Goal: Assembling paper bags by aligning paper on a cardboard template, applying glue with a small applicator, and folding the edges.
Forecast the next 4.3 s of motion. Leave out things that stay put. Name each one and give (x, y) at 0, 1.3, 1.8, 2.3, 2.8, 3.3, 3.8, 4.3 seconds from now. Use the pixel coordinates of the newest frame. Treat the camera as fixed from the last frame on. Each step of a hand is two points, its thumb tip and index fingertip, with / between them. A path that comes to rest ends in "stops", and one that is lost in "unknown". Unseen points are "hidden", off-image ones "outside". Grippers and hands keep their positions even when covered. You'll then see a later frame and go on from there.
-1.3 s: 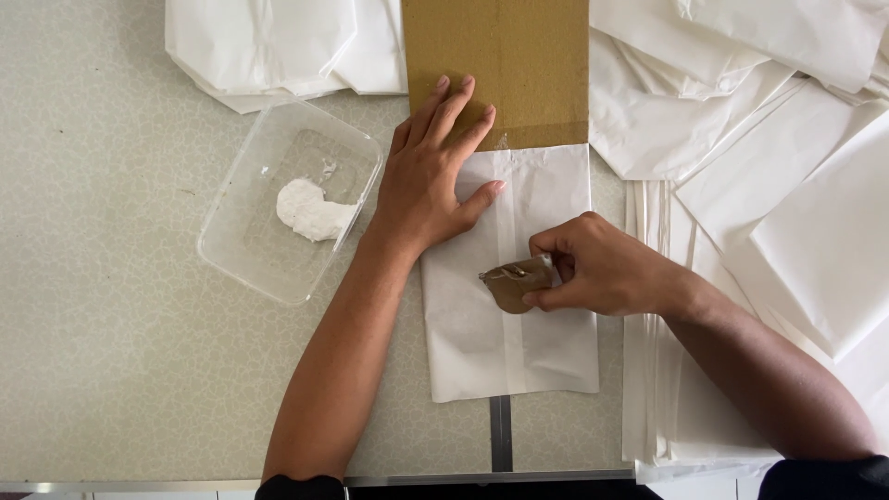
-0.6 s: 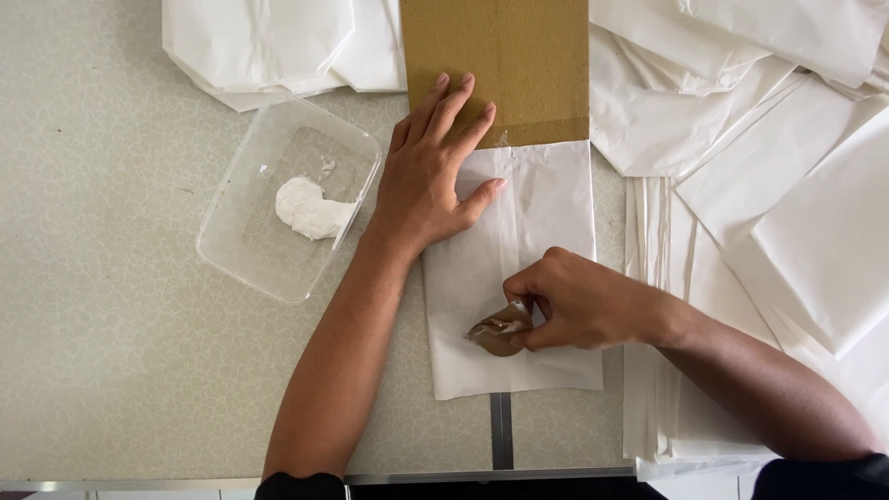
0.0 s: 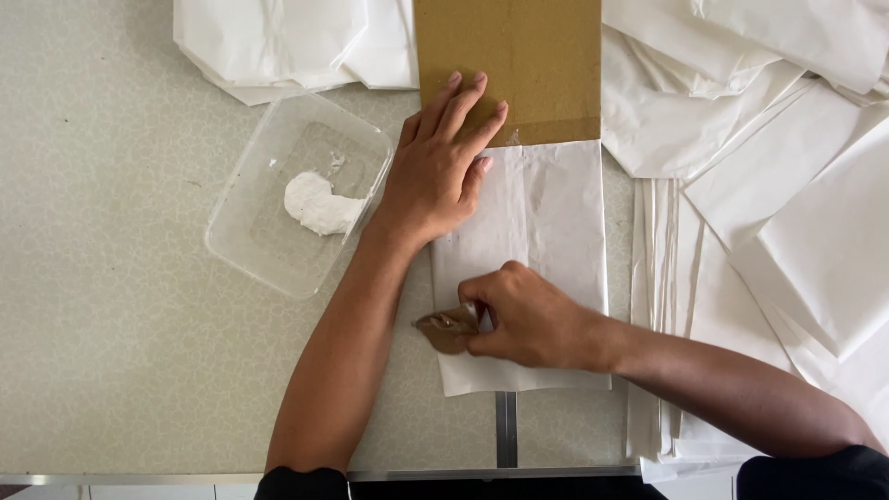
small brown glue applicator: (447, 329) (526, 144) (333, 134) (345, 153) stops
left hand: (481, 158)/(503, 108) (474, 159)/(481, 84) (466, 149)/(474, 89) (471, 150)/(491, 102) (483, 161)/(497, 118) (485, 161)/(506, 120) (555, 227)/(582, 202) (558, 233)/(581, 206)
right hand: (468, 338)/(483, 335) (541, 161)/(557, 143) (386, 114)/(351, 101) (409, 155)/(461, 162) (441, 308)/(446, 288) (469, 428)/(466, 387) (600, 200)/(642, 175) (599, 323)/(618, 255)

